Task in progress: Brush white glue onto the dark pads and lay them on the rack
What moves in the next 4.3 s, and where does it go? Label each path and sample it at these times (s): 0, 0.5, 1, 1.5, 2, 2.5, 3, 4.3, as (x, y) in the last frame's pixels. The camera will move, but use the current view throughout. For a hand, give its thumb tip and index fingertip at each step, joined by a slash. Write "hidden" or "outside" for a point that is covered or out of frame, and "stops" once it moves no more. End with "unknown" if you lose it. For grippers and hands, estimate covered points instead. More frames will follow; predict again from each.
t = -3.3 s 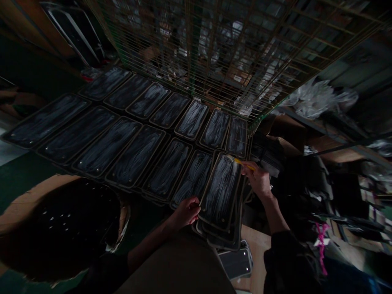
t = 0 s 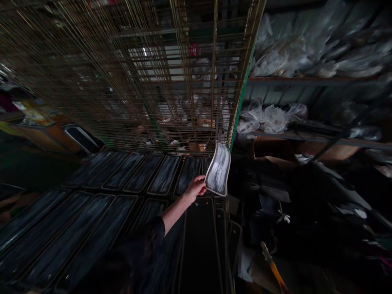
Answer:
yellow-handled glue brush: hidden hidden (245, 260) (202, 218) (204, 262) outside (217, 219) (195, 269)
dark pad with tan edge: (201, 245) (201, 245) (201, 245) (199, 251) (199, 250) (208, 255) (207, 259) (207, 253)
left hand: (208, 184)/(208, 177) (206, 185)/(205, 183) (195, 195)/(195, 192) (183, 276)/(176, 264) (182, 276)/(176, 264) (184, 273)/(181, 271) (184, 272)/(182, 272) (180, 272)/(181, 273)

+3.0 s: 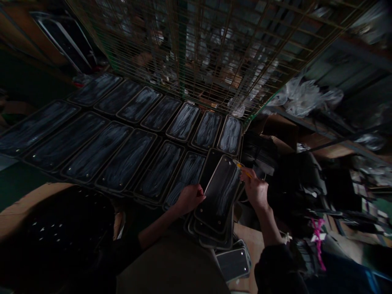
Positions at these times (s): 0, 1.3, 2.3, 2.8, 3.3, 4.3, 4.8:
yellow-handled glue brush: (244, 170) (222, 196) (228, 228) (244, 199) (239, 220) (235, 168) (239, 193)
right hand: (244, 174)/(241, 170) (226, 201)/(221, 197) (239, 230)/(233, 228) (254, 202)/(250, 200) (248, 218)/(242, 220) (240, 171)/(237, 168) (241, 198)/(239, 194)

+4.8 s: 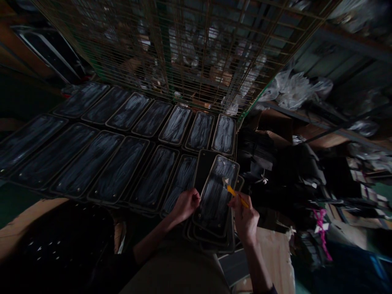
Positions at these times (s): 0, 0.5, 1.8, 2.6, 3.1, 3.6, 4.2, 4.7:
yellow-handled glue brush: (235, 194) (224, 191) hidden (235, 222) (234, 217) (236, 219) (252, 247) (251, 226)
dark pad with tan edge: (217, 192) (218, 194) (206, 195) (147, 166) (150, 178) stops
dark pad with tan edge: (204, 165) (204, 165) hidden (194, 192) (194, 192) (193, 192) (207, 200) (206, 198)
stack of dark pads: (214, 235) (214, 235) hidden (217, 191) (216, 191) (215, 193) (227, 206) (225, 204)
left hand: (199, 199)/(199, 200) (198, 200)/(199, 201) (185, 190)/(185, 187) (126, 177)/(123, 178) (122, 189)/(124, 188) (128, 189)/(131, 186) (195, 201)/(194, 188) (198, 207)/(195, 195)
right hand: (238, 199)/(235, 195) (229, 193)/(226, 192) unknown

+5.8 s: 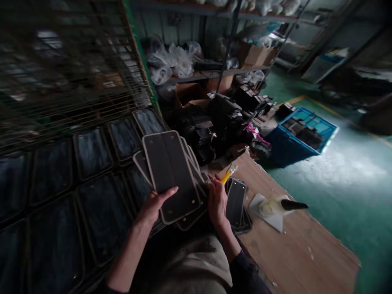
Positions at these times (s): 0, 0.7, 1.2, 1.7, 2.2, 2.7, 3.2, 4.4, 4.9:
yellow-handled glue brush: (226, 177) (289, 230) (273, 216) (275, 218) (281, 219) (284, 230) (279, 223) (247, 218) (249, 194)
dark pad with tan edge: (171, 176) (248, 202) (238, 200) stops
stack of dark pads: (191, 181) (255, 215) (248, 213) stops
left hand: (180, 189)/(179, 185) (251, 210)/(248, 208) (235, 206)/(232, 203) (231, 213)/(227, 213) (233, 213)/(228, 215) (235, 212)/(230, 215) (234, 213)/(230, 216) (230, 216)/(227, 219) (230, 216)/(227, 218)
right hand: (213, 188)/(213, 183) (292, 239)/(288, 232) (275, 219)/(273, 216) (275, 219)/(273, 218) (283, 221)/(282, 220) (288, 231)/(288, 233) (285, 227)/(283, 226) (252, 224)/(247, 220) (252, 197)/(250, 195)

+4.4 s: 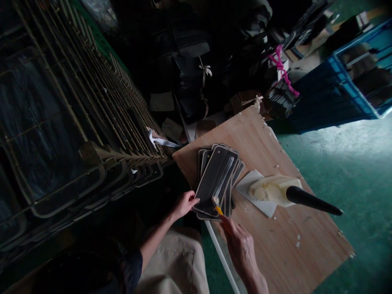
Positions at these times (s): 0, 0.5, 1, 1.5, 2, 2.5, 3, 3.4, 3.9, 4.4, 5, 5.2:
yellow-handled glue brush: (220, 213) (235, 175) (214, 203) (226, 172) (216, 179) (212, 194) (222, 214) (239, 178) (234, 173) (240, 168) (220, 181) (222, 191)
right hand: (225, 226)/(220, 217) (239, 183)/(236, 177) (217, 213)/(213, 207) (232, 179)/(228, 173) (218, 190)/(215, 185) (215, 203)/(212, 197) (228, 223)/(225, 215) (243, 189)/(242, 183) (240, 182)/(238, 176) (242, 176)/(242, 170) (225, 189)/(222, 183) (228, 196)/(226, 191)

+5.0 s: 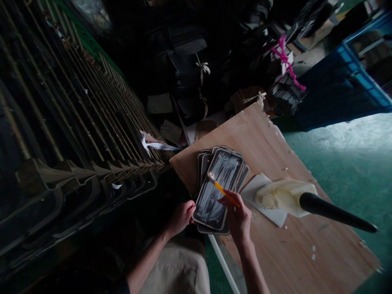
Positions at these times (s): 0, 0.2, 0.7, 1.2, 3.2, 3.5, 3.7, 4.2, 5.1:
yellow-handled glue brush: (222, 190) (225, 202) (226, 217) (215, 238) hidden (260, 276) (253, 233) (238, 179) (229, 210)
dark pad with tan edge: (217, 189) (218, 189) (219, 187) (219, 187) outside outside stops
dark pad with tan edge: hidden hidden hidden hidden (194, 247) (194, 247) (194, 247) (214, 204) (214, 199)
right hand: (229, 200)/(225, 193) (233, 209)/(230, 202) (232, 232)/(230, 223) (222, 247)/(219, 238) unknown

